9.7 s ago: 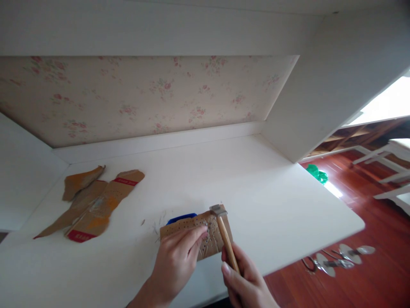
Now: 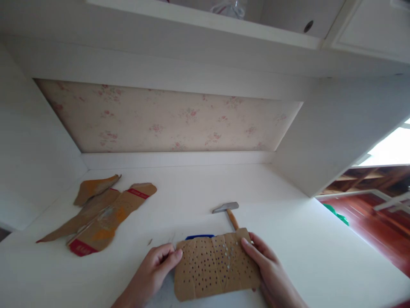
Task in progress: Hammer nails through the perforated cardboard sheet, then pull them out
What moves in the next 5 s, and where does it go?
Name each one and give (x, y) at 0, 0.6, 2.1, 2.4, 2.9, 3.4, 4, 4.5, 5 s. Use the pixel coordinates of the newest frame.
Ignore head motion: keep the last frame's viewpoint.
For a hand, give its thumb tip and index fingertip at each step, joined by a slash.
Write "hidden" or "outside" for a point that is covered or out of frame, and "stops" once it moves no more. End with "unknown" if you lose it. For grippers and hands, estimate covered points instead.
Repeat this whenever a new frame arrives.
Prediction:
perforated cardboard sheet: (216, 265) (206, 187) (178, 201) (177, 201) (178, 201) (177, 201) (176, 202) (176, 200) (174, 199)
blue plastic basket: (200, 237) (203, 265) (203, 243) (203, 243) (203, 243) hidden hidden hidden hidden
left hand: (182, 249)/(168, 268) (188, 236)/(191, 229) (181, 203)/(182, 203) (184, 207)/(184, 202) (179, 201)/(181, 200) (179, 202)/(180, 199) (179, 203)/(179, 200) (178, 202)/(180, 199) (175, 202)/(175, 195)
right hand: (244, 238)/(236, 237) (227, 189)/(225, 190) (203, 193)/(192, 191) (197, 198)/(192, 192) (195, 201)/(195, 190) (196, 202)/(193, 193) (194, 205)/(190, 198) (193, 204)/(190, 197) (188, 206)/(185, 204)

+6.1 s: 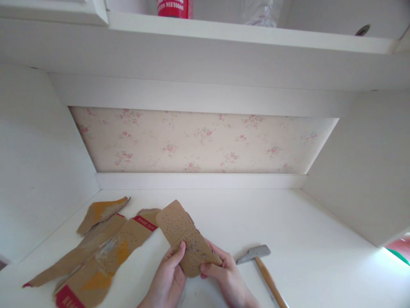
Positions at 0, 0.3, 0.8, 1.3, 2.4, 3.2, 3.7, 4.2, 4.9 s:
perforated cardboard sheet: (186, 240) (187, 241) (189, 239) (188, 236) (188, 236) (198, 229) (183, 238) (190, 243) (194, 248)
left hand: (186, 242)/(191, 239) (187, 244)/(191, 241) (186, 242)/(192, 239) (199, 253)/(194, 243) (196, 251)/(194, 244) (187, 245)/(182, 236) (190, 246)/(194, 239) (194, 248)/(197, 246) (199, 252)/(200, 258)
right hand: (202, 273)/(195, 239) (202, 276)/(195, 239) (203, 269)/(196, 246) (201, 268)/(196, 255) (201, 267)/(199, 266) (204, 263)/(203, 231) (202, 277)/(189, 248) (206, 254)/(204, 248) (204, 253)/(198, 253)

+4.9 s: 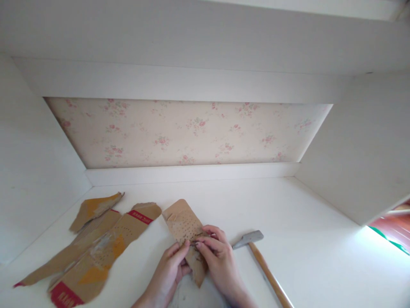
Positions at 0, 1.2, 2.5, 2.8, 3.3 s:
left hand: (193, 242)/(195, 247) (191, 239)/(196, 237) (175, 229)/(192, 228) (198, 253)/(197, 244) (197, 254)/(197, 243)
right hand: (199, 242)/(192, 242) (201, 241)/(193, 244) (207, 234)/(199, 228) stops

